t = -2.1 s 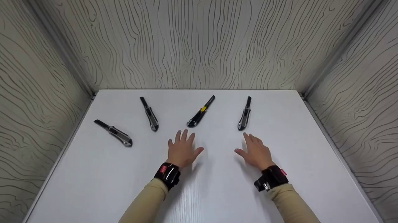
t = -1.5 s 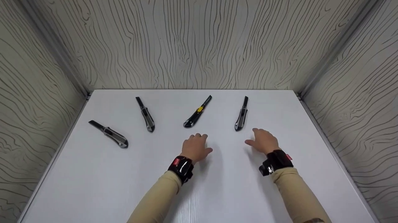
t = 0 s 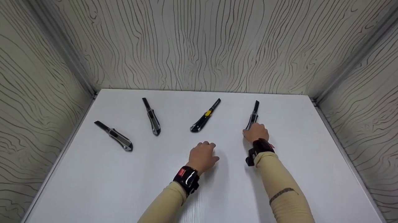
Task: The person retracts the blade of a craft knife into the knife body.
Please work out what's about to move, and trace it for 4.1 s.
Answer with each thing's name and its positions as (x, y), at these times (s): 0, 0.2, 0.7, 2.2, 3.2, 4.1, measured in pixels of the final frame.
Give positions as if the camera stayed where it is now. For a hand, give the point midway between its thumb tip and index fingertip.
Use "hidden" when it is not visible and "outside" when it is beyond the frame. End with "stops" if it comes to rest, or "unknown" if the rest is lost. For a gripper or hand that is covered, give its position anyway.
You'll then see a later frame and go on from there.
silver and black craft knife: (253, 120) (253, 120) (253, 121) (217, 134) (215, 141) (221, 147)
left hand: (221, 158) (221, 157) (219, 157) (225, 149) (221, 157) (223, 166)
right hand: (252, 138) (250, 138) (252, 139) (228, 158) (228, 151) (223, 144)

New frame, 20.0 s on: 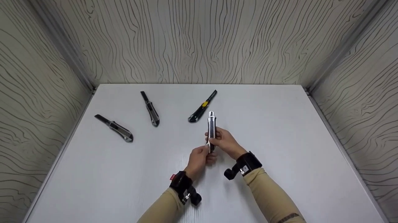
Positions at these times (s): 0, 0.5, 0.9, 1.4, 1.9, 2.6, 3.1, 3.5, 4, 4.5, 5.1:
silver and black craft knife: (211, 132) (212, 131) (217, 132) (228, 133) (241, 131) (254, 130) (261, 130) (265, 131) (267, 133) (267, 133) (264, 129)
left hand: (216, 153) (217, 154) (222, 154) (233, 157) (244, 155) (255, 156) (246, 152) (238, 150) (234, 151) (228, 149) (211, 138)
right hand: (214, 141) (215, 138) (220, 141) (230, 141) (243, 140) (255, 140) (263, 139) (269, 140) (270, 140) (272, 140) (256, 131)

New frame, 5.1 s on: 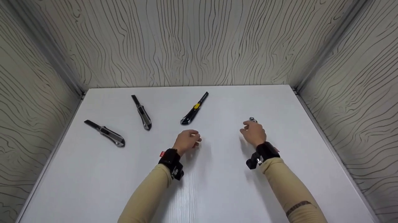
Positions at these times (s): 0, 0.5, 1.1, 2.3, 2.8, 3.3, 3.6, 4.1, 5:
black craft knife with yellow slider: (195, 110) (195, 110) (194, 109) (195, 109) (198, 108) (201, 115) (204, 123) (209, 129) (210, 131)
left hand: (204, 140) (191, 130) (188, 129) (192, 126) (196, 127) (199, 134) (202, 142) (206, 149) (204, 150)
right hand: (247, 131) (218, 136) (207, 143) (205, 144) (209, 141) (212, 138) (214, 135) stops

